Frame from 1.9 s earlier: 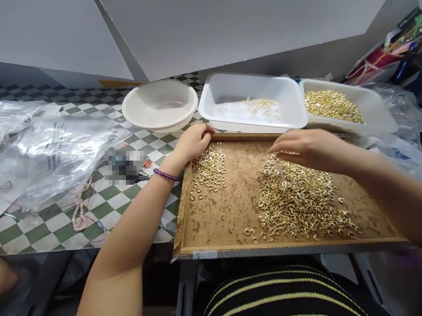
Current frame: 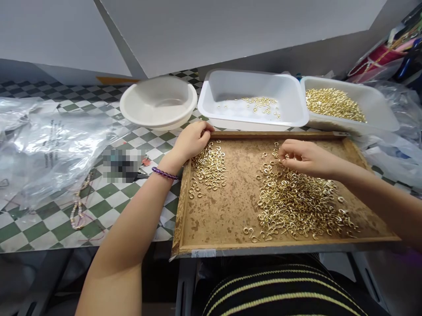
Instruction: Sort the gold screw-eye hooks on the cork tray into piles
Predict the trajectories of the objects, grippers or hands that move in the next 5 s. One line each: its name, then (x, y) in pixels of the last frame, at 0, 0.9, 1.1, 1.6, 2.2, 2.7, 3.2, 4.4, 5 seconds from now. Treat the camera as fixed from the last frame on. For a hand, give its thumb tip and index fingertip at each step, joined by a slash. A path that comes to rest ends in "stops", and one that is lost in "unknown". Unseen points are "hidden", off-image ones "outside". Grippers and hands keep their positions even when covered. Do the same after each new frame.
right hand: (282, 162)/(284, 163) (295, 110)/(296, 88) (278, 165)/(276, 163) (274, 175)/(276, 176) (276, 177)/(278, 178) (282, 175)/(281, 177) (275, 166)/(274, 167) (301, 142)/(295, 134) (269, 170)/(263, 169)

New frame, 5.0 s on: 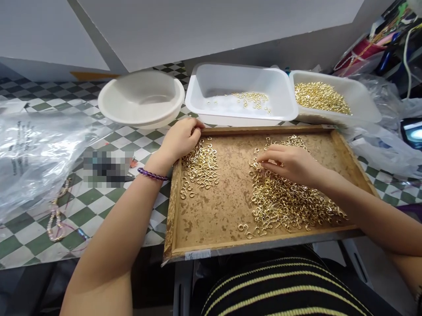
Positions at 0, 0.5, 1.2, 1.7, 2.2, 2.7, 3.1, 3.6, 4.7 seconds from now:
right hand: (261, 166)/(256, 164) (279, 158)/(275, 156) (260, 201)/(252, 198) (260, 174)/(253, 169) (267, 188)/(270, 188) (271, 152)/(265, 141) (259, 169)/(255, 169) (276, 139)/(280, 110) (282, 139)/(280, 127)

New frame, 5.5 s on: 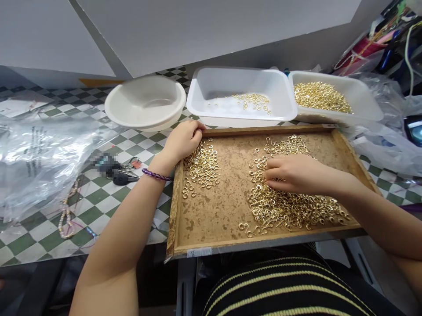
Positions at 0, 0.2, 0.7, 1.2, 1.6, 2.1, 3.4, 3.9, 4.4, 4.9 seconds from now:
right hand: (266, 182)/(272, 184) (266, 183)/(269, 183) (259, 172)/(266, 176) (263, 177)/(266, 179) (270, 182)/(273, 183) (273, 167)/(267, 154) (267, 188)/(268, 190) (265, 190)/(269, 190) (277, 150)/(272, 141) (243, 158)/(235, 161)

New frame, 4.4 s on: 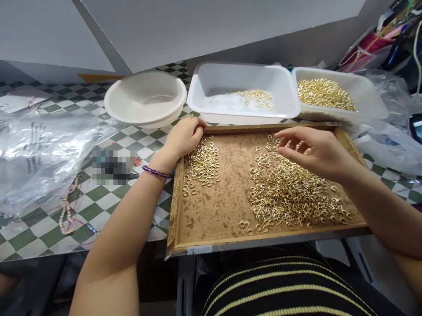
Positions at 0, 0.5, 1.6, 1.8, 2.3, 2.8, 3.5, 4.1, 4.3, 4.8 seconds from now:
right hand: (279, 148)/(274, 139) (245, 156)/(236, 159) (227, 171)/(223, 176) (242, 167)/(246, 173) (248, 205)/(244, 210) (248, 222)/(250, 225) (265, 207)/(257, 203) (258, 193)/(253, 195) (257, 188)/(251, 189) (258, 188)/(256, 188)

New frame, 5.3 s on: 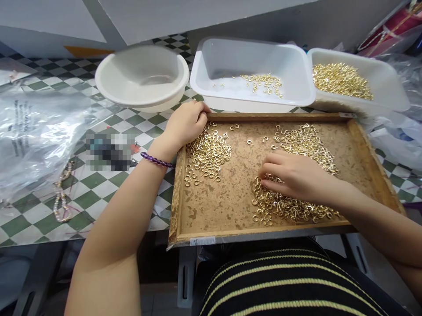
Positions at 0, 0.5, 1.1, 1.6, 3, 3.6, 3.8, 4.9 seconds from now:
right hand: (262, 180)/(264, 180) (260, 178)/(265, 179) (254, 206)/(252, 206) (253, 198)/(258, 199) (257, 185)/(256, 184) (258, 183)/(259, 184) (253, 185)/(253, 186) (255, 181)/(260, 178)

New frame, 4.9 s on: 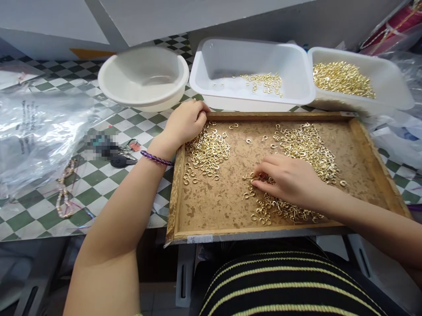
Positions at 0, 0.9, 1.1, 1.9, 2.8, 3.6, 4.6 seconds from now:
gold screw-eye hook: (251, 178) (279, 125) hidden hidden hidden hidden hidden
left hand: (201, 113)/(208, 114) (202, 113)/(209, 114) (202, 113)/(209, 115) (205, 113)/(213, 114) (245, 159)/(242, 161) (260, 233)/(258, 232) (267, 215)/(250, 204)
right hand: (254, 180)/(259, 177) (277, 134)/(275, 126) (282, 133)/(276, 106) (260, 210)/(268, 212) (272, 199)/(269, 199) (275, 171)/(269, 172) (276, 186)/(277, 187)

